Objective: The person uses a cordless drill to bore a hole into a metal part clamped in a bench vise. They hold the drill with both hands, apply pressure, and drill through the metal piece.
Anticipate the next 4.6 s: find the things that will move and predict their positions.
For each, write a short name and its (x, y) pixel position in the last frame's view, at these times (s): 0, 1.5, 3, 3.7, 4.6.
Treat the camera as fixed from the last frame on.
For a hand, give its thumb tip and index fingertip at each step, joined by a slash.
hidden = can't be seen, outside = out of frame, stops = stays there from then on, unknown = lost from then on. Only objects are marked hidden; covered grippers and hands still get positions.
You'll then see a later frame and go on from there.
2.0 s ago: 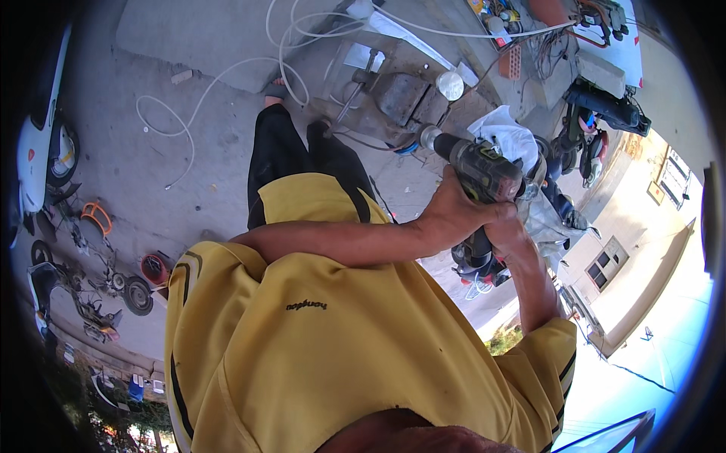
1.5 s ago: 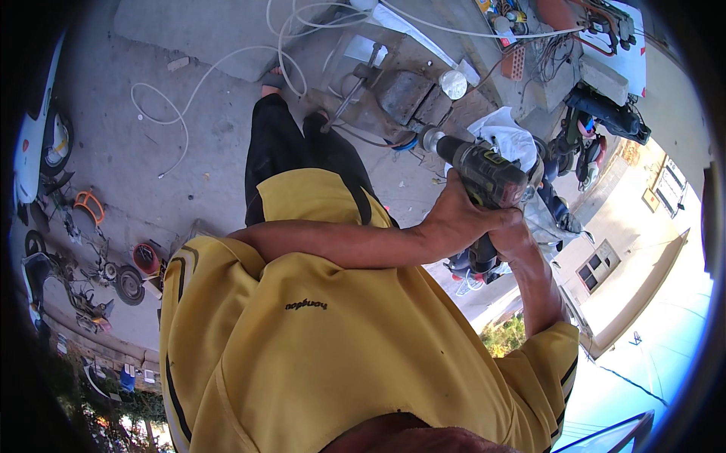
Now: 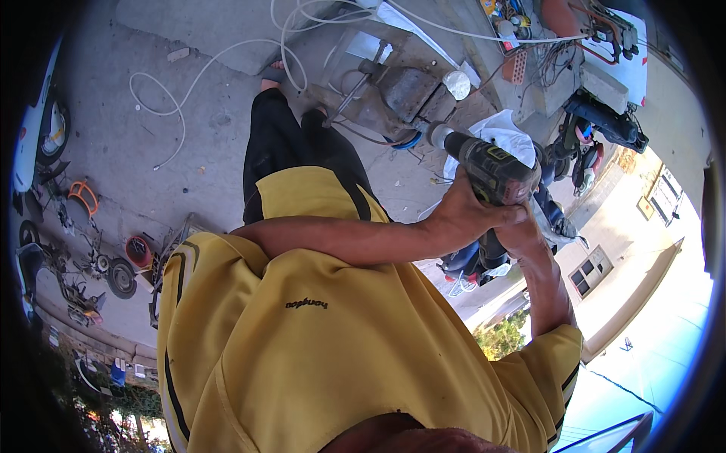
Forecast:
black and green cordless drill: (493, 171) (488, 178) (464, 186) (460, 185) (465, 182)
left hand: (521, 215)/(489, 163) (511, 232)/(489, 170) (485, 233)/(461, 181) (482, 235)/(459, 181) (483, 234)/(455, 176)
right hand: (477, 206)/(482, 173) (475, 215)/(482, 190) (437, 213)/(444, 185) stops

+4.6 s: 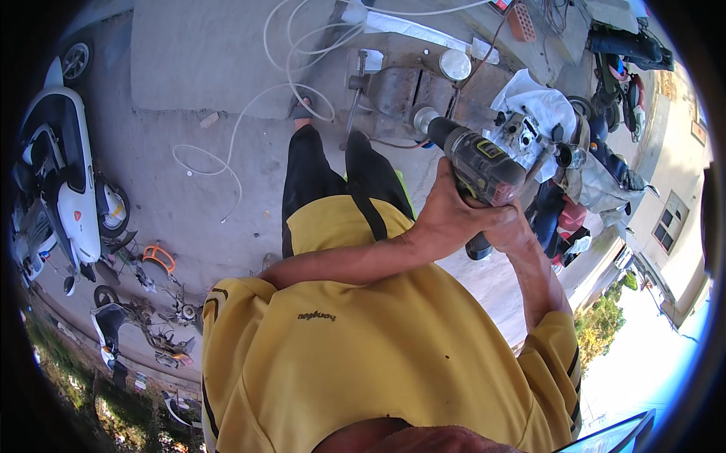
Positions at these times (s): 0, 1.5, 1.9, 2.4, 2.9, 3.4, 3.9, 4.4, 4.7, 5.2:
left hand: (511, 215)/(470, 160) (514, 215)/(477, 158) (508, 228)/(477, 170) (503, 220)/(477, 162) (491, 230)/(466, 166) (492, 225)/(466, 162) stops
right hand: (460, 202)/(463, 171) (468, 192)/(472, 171) (465, 202)/(470, 181) (464, 193)/(470, 176) (451, 202)/(457, 185) (448, 199)/(456, 177) (450, 199)/(455, 179) (448, 199)/(456, 177) (455, 194)/(461, 175) (447, 199)/(453, 182)

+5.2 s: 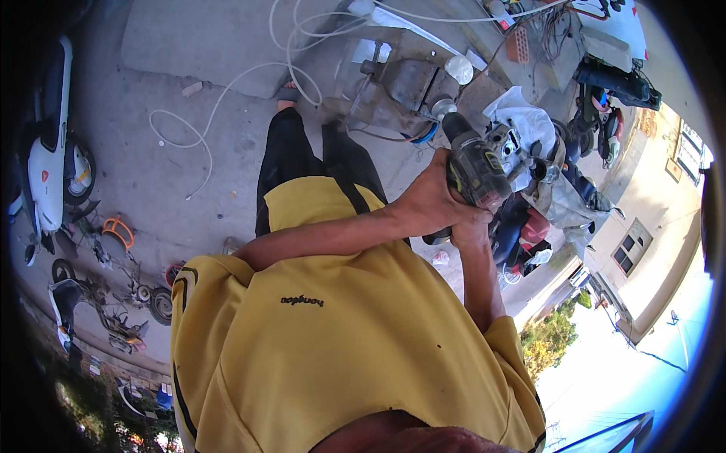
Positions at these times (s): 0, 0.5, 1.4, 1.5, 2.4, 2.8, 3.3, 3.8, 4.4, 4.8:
black and green cordless drill: (475, 168) (472, 168) (478, 173) (475, 170) (477, 172) (495, 176) (466, 191) (458, 173) (473, 172) (486, 169)
right hand: (442, 191)/(447, 177) (436, 190)/(443, 176) (443, 193)/(451, 177) (440, 191)/(446, 177) (447, 192)/(453, 176) (473, 206)/(473, 190) (439, 213)/(446, 194) (436, 200)/(439, 180) (452, 202)/(457, 181) (463, 199)/(468, 174)

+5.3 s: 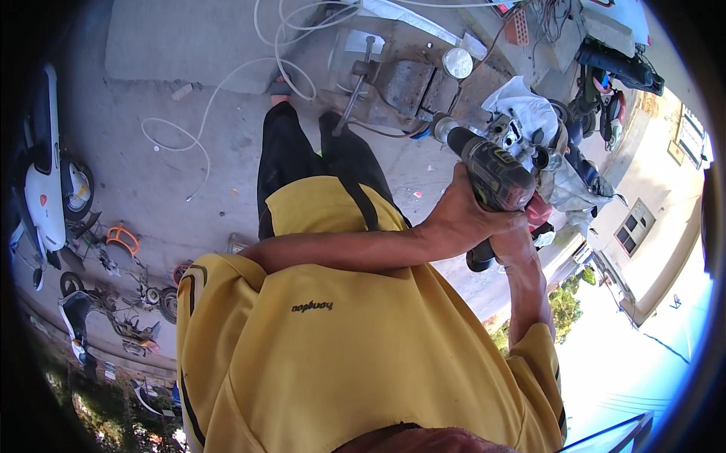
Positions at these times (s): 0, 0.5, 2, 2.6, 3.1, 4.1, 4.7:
black and green cordless drill: (493, 172) (496, 170) (503, 167) (502, 165) (501, 170) (501, 163) (498, 156)
left hand: (519, 220)/(486, 167) (524, 217)/(489, 165) (535, 213)/(494, 163) (534, 210)/(494, 164) (532, 217)/(494, 167) (533, 210)/(496, 159) (532, 202)/(496, 153)
right hand: (474, 206)/(474, 179) (478, 201)/(477, 173) (487, 204)/(485, 178) (487, 200)/(485, 170) (484, 206)/(484, 173) (488, 199)/(486, 170) (483, 195)/(480, 169)

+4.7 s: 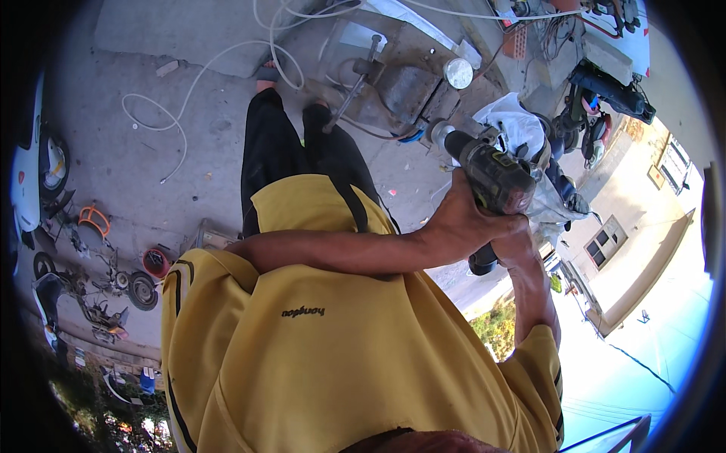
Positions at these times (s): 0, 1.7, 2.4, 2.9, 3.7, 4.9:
left hand: (522, 224)/(489, 170) (520, 240)/(490, 177) (523, 235)/(491, 172) (524, 238)/(493, 178) (527, 234)/(495, 174) (531, 231)/(497, 170)
right hand: (473, 210)/(472, 183) (475, 225)/(478, 198) (479, 218)/(481, 192) (481, 225)/(481, 200) (484, 219)/(484, 196) (488, 219)/(487, 192)

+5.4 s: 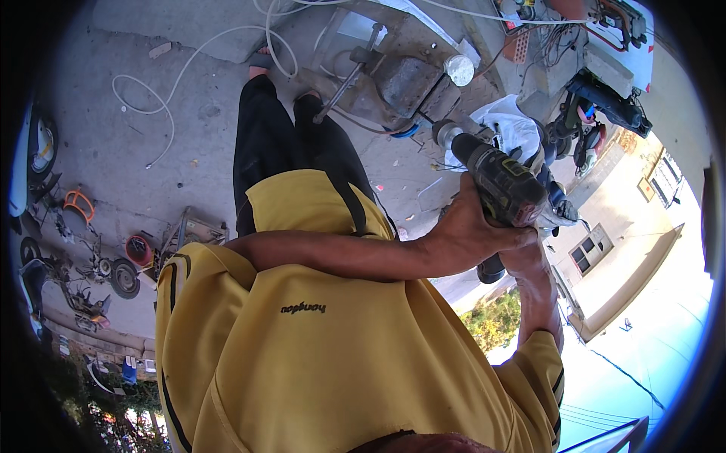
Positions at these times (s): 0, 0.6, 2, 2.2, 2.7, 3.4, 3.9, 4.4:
black and green cordless drill: (503, 182) (502, 202) (429, 183) (445, 197) (472, 188) (484, 189) (501, 213) (493, 214)
left hand: (530, 236)/(496, 173) (500, 260)/(488, 190) (437, 236)/(428, 174) (458, 252)/(443, 192) (495, 240)/(476, 182) (506, 245)/(480, 173) (478, 263)/(479, 215) (463, 266)/(469, 217)
right hand: (482, 223)/(483, 194) (458, 225)/(473, 204) (401, 206)/(409, 186) (422, 219)/(426, 201) (452, 217)/(461, 185) (468, 219)/(467, 194) (467, 233)/(475, 211) (468, 232)/(476, 211)

